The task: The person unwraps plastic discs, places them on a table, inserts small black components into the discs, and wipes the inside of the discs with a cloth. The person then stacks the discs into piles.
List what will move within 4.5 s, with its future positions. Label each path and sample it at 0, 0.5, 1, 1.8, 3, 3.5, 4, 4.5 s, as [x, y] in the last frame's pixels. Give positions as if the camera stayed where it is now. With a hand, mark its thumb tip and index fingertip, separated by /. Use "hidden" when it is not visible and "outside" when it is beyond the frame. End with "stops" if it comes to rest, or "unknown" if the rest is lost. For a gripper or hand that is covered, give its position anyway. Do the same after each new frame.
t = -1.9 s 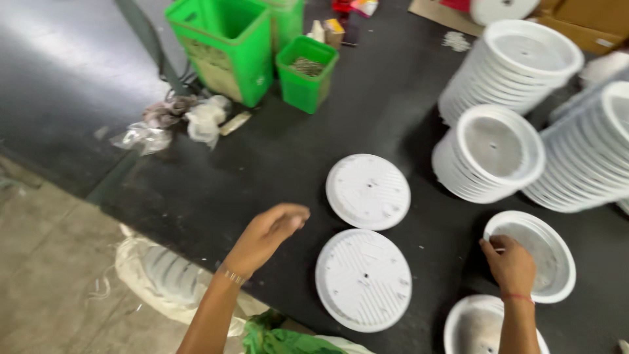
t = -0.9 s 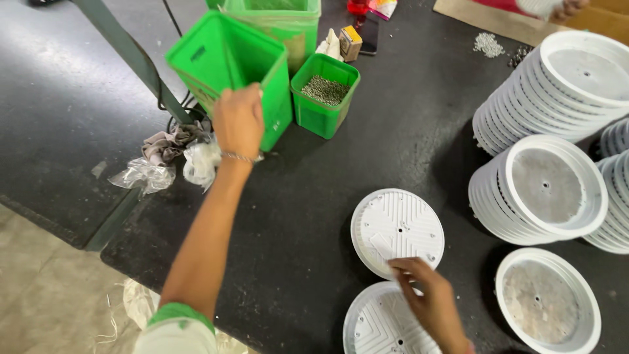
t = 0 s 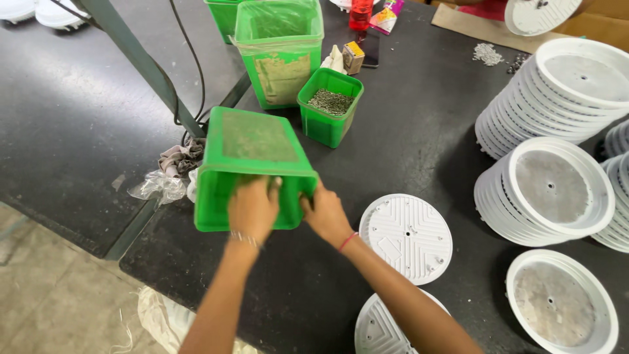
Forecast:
large green plastic bin: [254, 169] [233, 164] [236, 161] [226, 110] [313, 165] hidden hidden hidden
handful of small black components: hidden hidden hidden [232, 115] [350, 270] outside [614, 352] outside
left hand: [276, 186]/[269, 181] [264, 150]/[254, 152] [279, 156]/[271, 161] [224, 75]/[233, 89] [361, 236]/[361, 253] outside outside outside
right hand: [303, 196]/[307, 180] [277, 197]/[288, 187] [272, 191]/[286, 180] [265, 143]/[281, 108] outside outside outside outside

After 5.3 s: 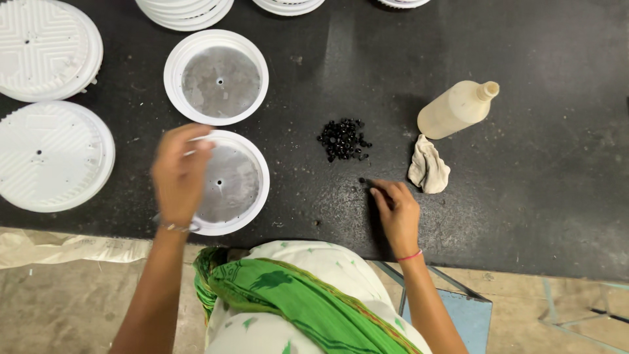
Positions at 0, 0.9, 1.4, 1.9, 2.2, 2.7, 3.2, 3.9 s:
white plastic disc: [218, 182] [229, 177] [253, 182] [256, 180] [255, 181] [253, 180] [254, 181] [235, 175]
small black component: [362, 181] [332, 171] [314, 164] [252, 179] [253, 180] [258, 178] [263, 178] hidden
left hand: [207, 142]/[208, 128] [235, 228]/[241, 215] [215, 171]/[221, 162] [224, 182]/[225, 162] [227, 185]/[225, 161] [227, 187]/[224, 158] [226, 189]/[222, 160] [221, 201]/[227, 179]
right hand: [373, 191]/[376, 182] [370, 178]/[375, 171] [315, 171]/[322, 161] [254, 183]/[253, 174] [253, 184]/[252, 176] [275, 169]/[281, 132] [269, 182]/[266, 123] [337, 175]/[351, 159]

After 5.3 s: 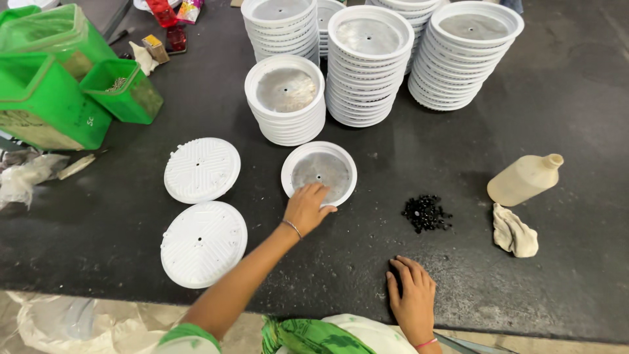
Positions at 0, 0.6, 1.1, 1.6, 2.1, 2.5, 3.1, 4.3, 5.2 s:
white plastic disc: [319, 175] [341, 184] [337, 245] [340, 245] [342, 245] [349, 244] [350, 245] [348, 245] [296, 117]
small black component: hidden hidden hidden [445, 230] [450, 232] [380, 234] [353, 241] hidden hidden
left hand: [334, 207]/[329, 186] [325, 223]/[321, 211] [293, 241]/[302, 237] [298, 242]/[306, 237] [300, 243]/[308, 237] [309, 242]/[316, 237] [317, 242]/[322, 236] [309, 244]/[318, 240] [286, 172]/[299, 158]
right hand: [389, 276]/[394, 261] [389, 276]/[393, 262] [458, 236]/[457, 225] [454, 237]/[456, 231] [455, 238]/[459, 233] [389, 239]/[390, 232] [355, 247]/[355, 239] [355, 242]/[352, 197] [393, 265]/[396, 253]

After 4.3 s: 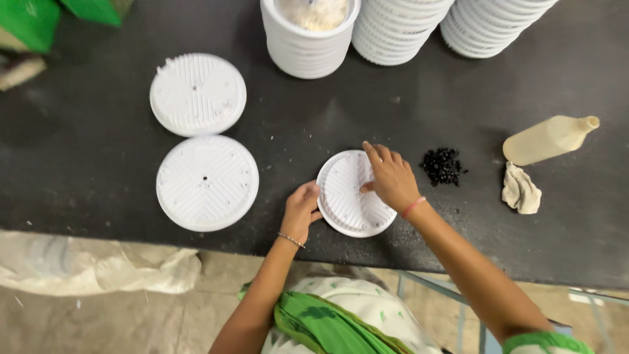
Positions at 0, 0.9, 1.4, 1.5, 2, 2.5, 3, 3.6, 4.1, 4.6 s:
white plastic disc: [358, 193] [333, 39] outside outside outside [322, 0] [322, 0] hidden hidden hidden
white plastic disc: [207, 183] [207, 183] [207, 183] [207, 183] [207, 183] [207, 183] [316, 184] [390, 197] [367, 196] [365, 198]
white plastic disc: hidden hidden hidden hidden hidden hidden [260, 181] [273, 188] stops
off-white cloth rag: [521, 190] [521, 190] [521, 190] [521, 190] [521, 190] [521, 190] [521, 190] [521, 190] [521, 190] [506, 191]
left hand: [315, 189]/[322, 185] [310, 108]/[328, 93] [299, 59]/[319, 43] [294, 35]/[314, 18] [308, 35]/[327, 20] [166, 156]/[146, 152] [292, 184]/[270, 169] [332, 177]/[364, 180] [305, 189]/[339, 187] [311, 192]/[328, 186]
right hand: [364, 191]/[367, 144] [398, 214]/[401, 203] [392, 206]/[396, 198] [393, 212]/[398, 203] [402, 209]/[406, 202] [377, 211]/[378, 200] [356, 180]/[354, 170] [387, 234]/[391, 211] [464, 224]/[463, 212] [521, 201]/[527, 193]

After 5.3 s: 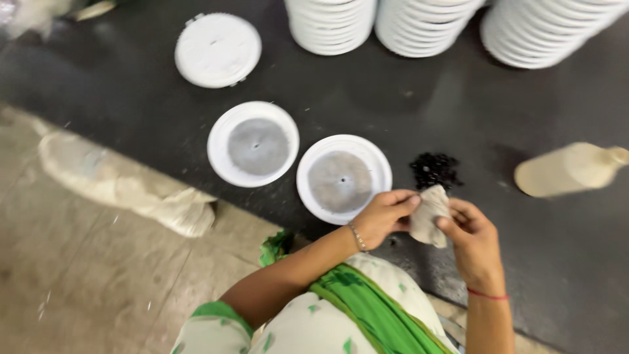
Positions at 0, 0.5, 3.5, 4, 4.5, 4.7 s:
white plastic disc: [254, 144] [254, 144] [204, 125] stops
off-white cloth rag: [429, 215] [423, 217] hidden outside [597, 202] [601, 169]
translucent plastic bottle: [568, 170] [568, 170] [568, 170] [568, 170] [541, 143] [547, 139]
left hand: [417, 199]/[427, 198] [404, 207]/[402, 196] [239, 149]/[241, 151] [385, 132]/[384, 117] [577, 142]/[528, 94] [572, 147]/[541, 90]

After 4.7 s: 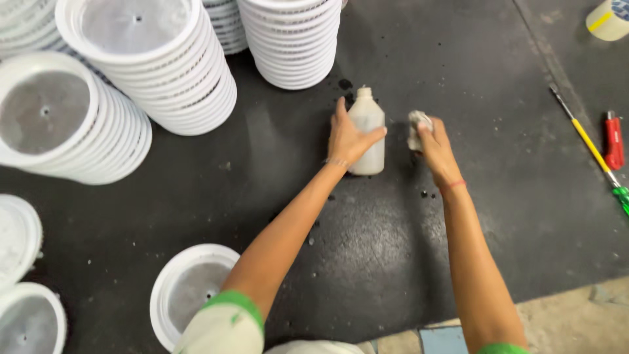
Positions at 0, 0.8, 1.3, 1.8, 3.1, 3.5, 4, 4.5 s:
white plastic disc: [201, 295] [201, 295] [201, 295] [201, 295] [204, 301] [191, 308] [194, 308] [197, 308]
off-white cloth rag: [419, 130] [400, 110] [492, 216] [300, 222] [173, 276] [197, 344] [198, 353] [291, 305]
translucent plastic bottle: [366, 133] [329, 146] [407, 173] [380, 183] stops
left hand: [385, 130]/[339, 92] [345, 169]/[307, 112] [406, 200]/[385, 145] [179, 301]/[156, 286] [199, 301]/[199, 277] [154, 296]/[187, 276] [135, 299]/[180, 274] [126, 307]/[176, 278]
right hand: [419, 121]/[414, 117] [404, 115]/[400, 98] [501, 240]/[499, 215] [306, 226]/[305, 211] [191, 286]/[178, 279] [219, 342]/[196, 343] [218, 348]/[196, 347] [308, 311]/[287, 313]

